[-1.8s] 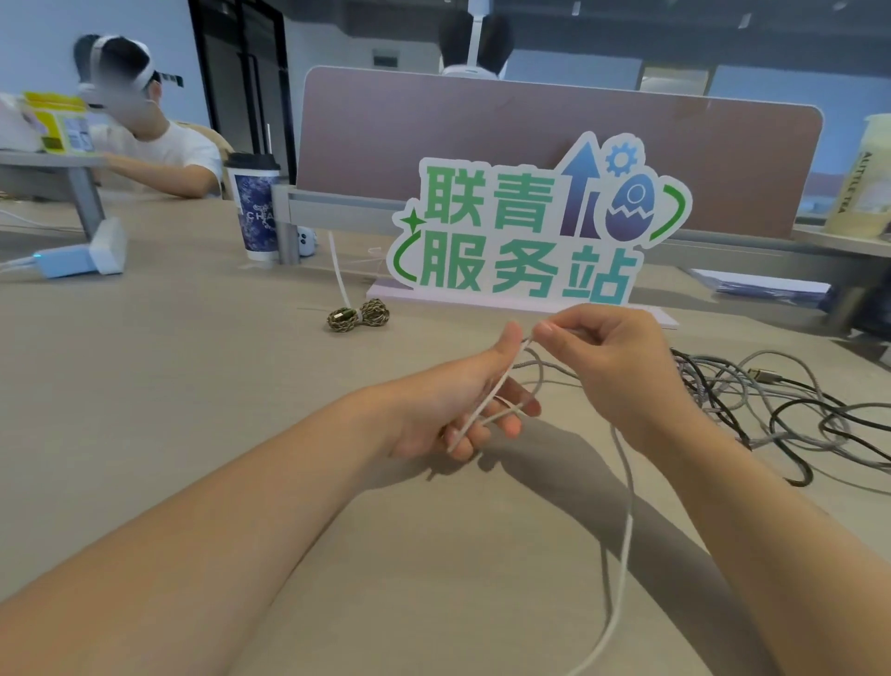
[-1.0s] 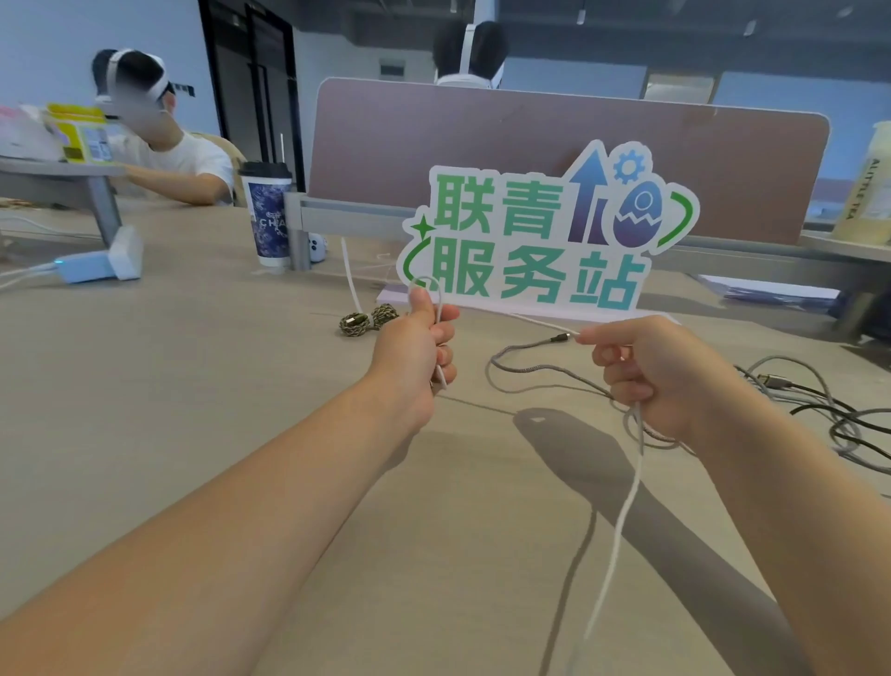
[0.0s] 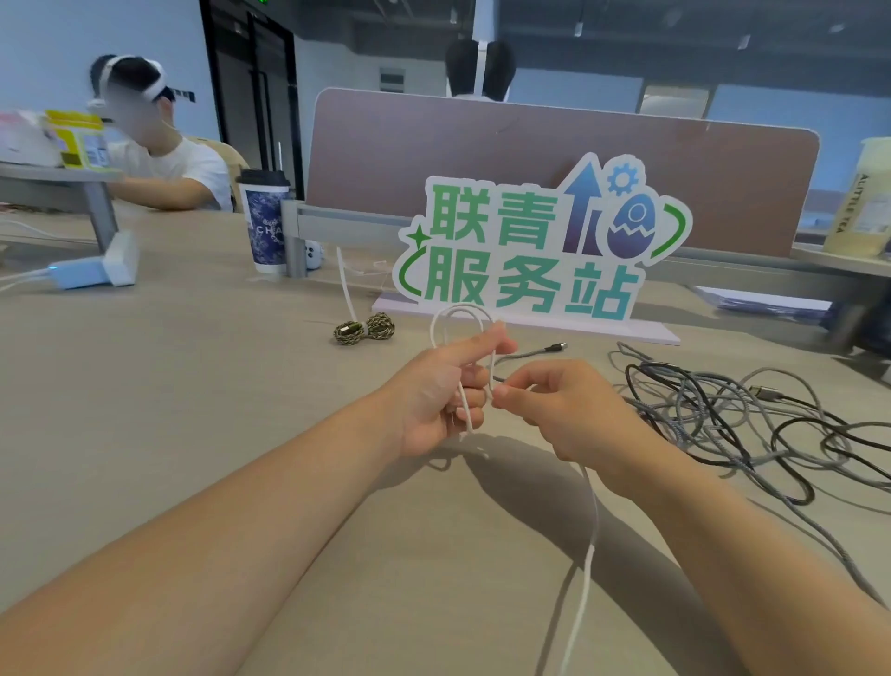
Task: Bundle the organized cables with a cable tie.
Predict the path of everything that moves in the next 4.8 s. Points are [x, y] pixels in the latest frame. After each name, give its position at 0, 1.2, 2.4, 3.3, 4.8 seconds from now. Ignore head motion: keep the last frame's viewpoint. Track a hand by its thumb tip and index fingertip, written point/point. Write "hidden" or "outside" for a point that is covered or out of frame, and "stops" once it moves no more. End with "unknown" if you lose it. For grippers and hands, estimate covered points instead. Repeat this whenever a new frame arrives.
white charging cable: [466, 362] [494, 391] [450, 361] [449, 360] [421, 350]
left hand: [503, 330]/[514, 352] [525, 355]/[515, 414] [470, 320]/[479, 346] [440, 303]/[478, 333] [391, 302]/[437, 309]
right hand: [490, 384]/[496, 406] [534, 348]/[551, 370] [508, 414]/[519, 442] [498, 415]/[511, 444] [544, 374]/[544, 386]

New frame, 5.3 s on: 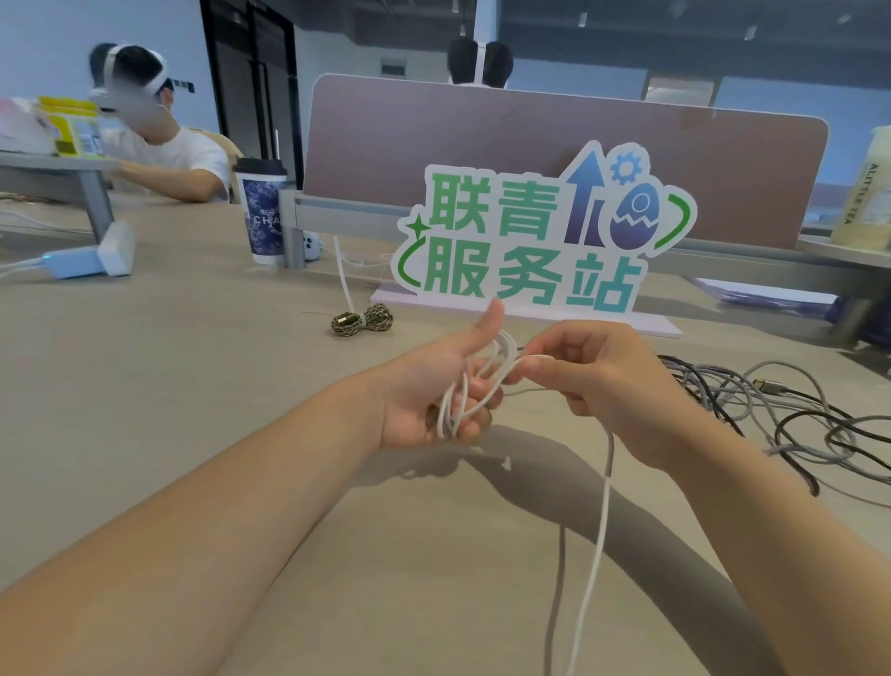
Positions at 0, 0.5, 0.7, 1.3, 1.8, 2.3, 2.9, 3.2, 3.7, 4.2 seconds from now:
white charging cable: [471, 383] [475, 379] [452, 350] [454, 378] [455, 356] [410, 346] [435, 343] [408, 332] [510, 411] [438, 334]
left hand: [510, 303]/[518, 384] [491, 323]/[532, 377] [445, 293]/[499, 326] [482, 303]/[492, 366] [454, 300]/[495, 345] [409, 286]/[438, 322] [424, 288]/[476, 310] [385, 279]/[433, 292] [528, 343]/[560, 441] [408, 280]/[471, 290]
right hand: [516, 364]/[519, 368] [540, 358]/[538, 371] [546, 370]/[543, 378] [524, 353]/[528, 365] [542, 347]/[543, 384] [534, 360]/[541, 372] [553, 351]/[555, 392] [537, 368]/[548, 404] [527, 341]/[543, 355] [536, 363]/[539, 408]

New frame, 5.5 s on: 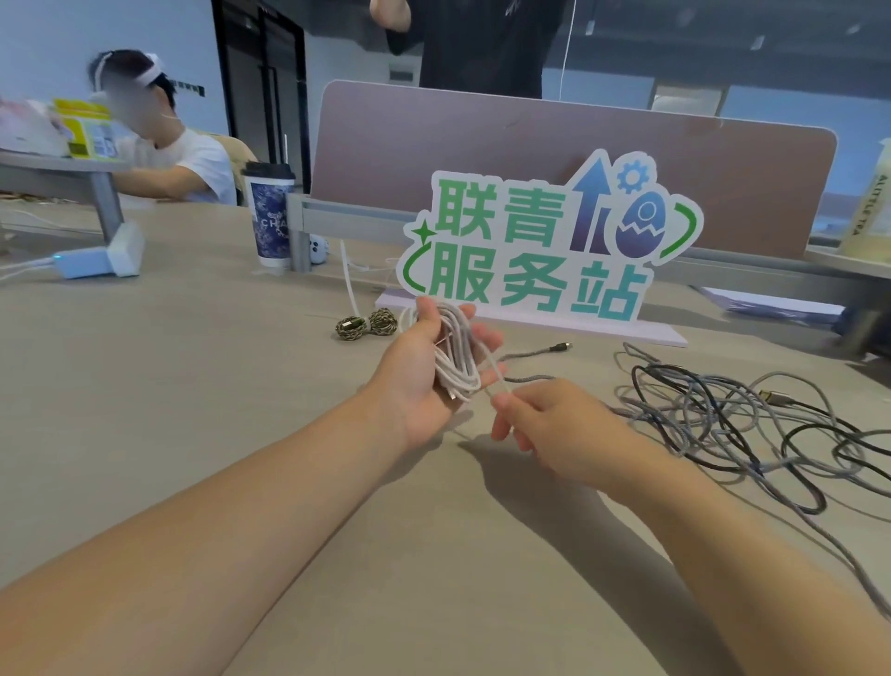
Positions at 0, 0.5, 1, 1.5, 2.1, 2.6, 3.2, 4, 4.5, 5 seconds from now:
white charging cable: [454, 351] [458, 390] [472, 413] [467, 423] [474, 440] [486, 417] [555, 382] outside [883, 424] [885, 426]
left hand: [429, 297]/[480, 311] [497, 318]/[502, 388] [480, 302]/[527, 416] [494, 314]/[517, 436] [535, 475]/[512, 469] [533, 435]/[522, 443] [581, 379]/[579, 414] outside outside outside
right hand: [493, 389]/[495, 439] [458, 417]/[471, 411] [468, 364]/[507, 350] [481, 367]/[472, 372] [484, 386]/[485, 379] [498, 374]/[497, 380] [550, 340]/[546, 358] outside outside outside

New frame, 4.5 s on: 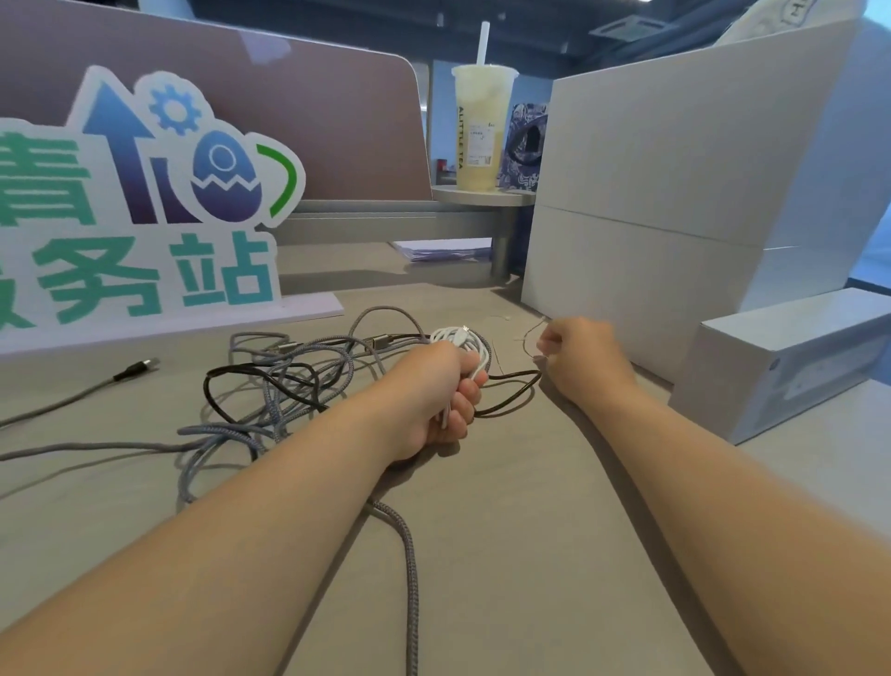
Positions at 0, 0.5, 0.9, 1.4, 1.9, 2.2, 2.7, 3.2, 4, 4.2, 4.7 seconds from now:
white charging cable: [459, 355] [460, 358] [460, 358] [388, 261] outside outside outside outside outside outside outside
white zip tie: [529, 334] [548, 305] [522, 361] [528, 192] outside outside outside outside outside outside outside
left hand: [478, 361]/[487, 379] [480, 361]/[487, 380] [480, 360]/[488, 380] [418, 252]/[437, 288] outside outside outside outside outside outside outside
right hand: [550, 349]/[542, 344] [543, 358]/[544, 360] [530, 353]/[531, 362] [561, 190]/[535, 215] outside outside outside outside outside outside outside

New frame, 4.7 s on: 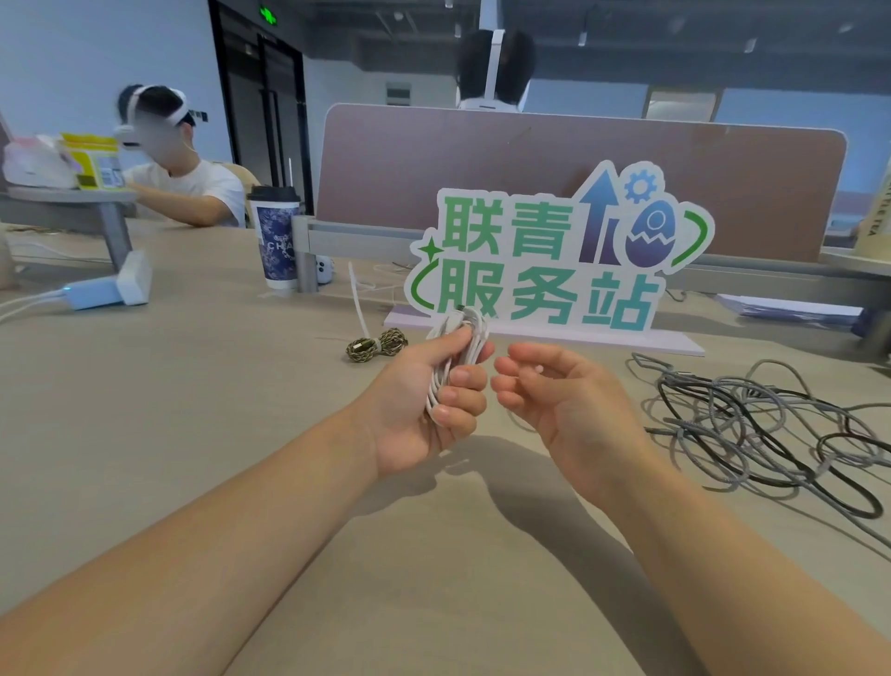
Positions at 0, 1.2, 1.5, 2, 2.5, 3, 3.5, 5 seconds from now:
left hand: [477, 332]/[489, 353] [492, 354]/[492, 372] stops
right hand: [514, 377]/[502, 357] [519, 356]/[514, 353] [519, 354]/[514, 352] [516, 362]/[507, 357] [521, 355]/[512, 350] [516, 363]/[510, 360] stops

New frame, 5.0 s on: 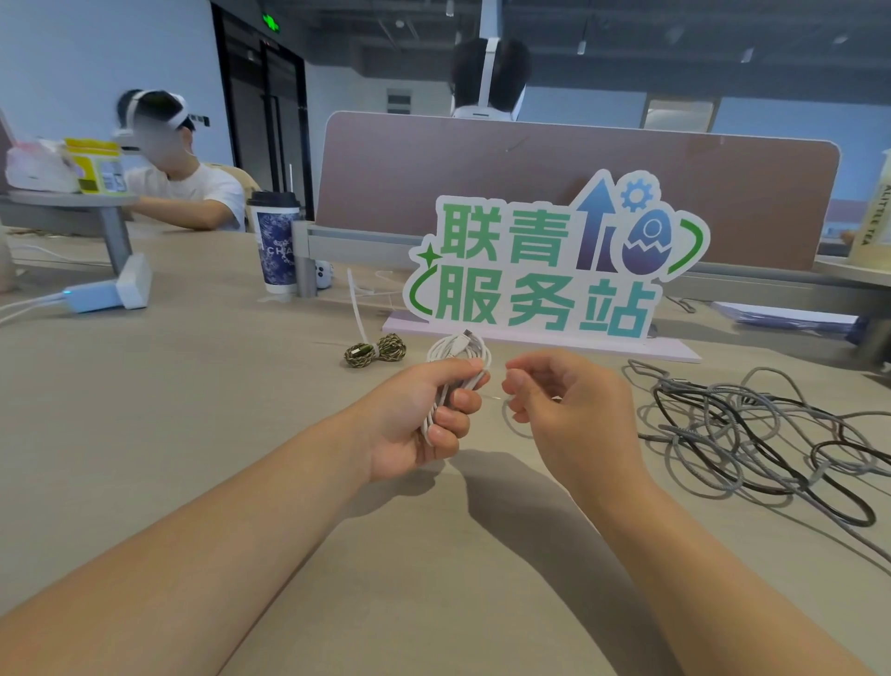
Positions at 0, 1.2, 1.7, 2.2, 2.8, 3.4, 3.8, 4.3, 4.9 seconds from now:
white charging cable: [452, 371] [454, 367] [455, 366] [455, 368] [455, 367] [459, 375] [457, 350] [295, 250] [451, 360]
white zip tie: [494, 385] [492, 375] [493, 376] [491, 376] [492, 375] [488, 384] [493, 365] [343, 212] [489, 358]
left hand: [486, 367]/[483, 382] [491, 368]/[482, 387] [492, 366]/[481, 386] [492, 368]/[481, 386] [492, 369]/[483, 387] [499, 381]/[502, 395] [459, 302]/[488, 347] [306, 213]/[345, 239] [455, 314]/[455, 364]
right hand: [511, 372]/[505, 372] [494, 378]/[496, 380] [497, 378]/[498, 380] [496, 377]/[498, 382] [497, 377]/[497, 377] [491, 386]/[493, 389] [521, 395]/[515, 388] [652, 401]/[647, 392] [512, 363]/[502, 381]

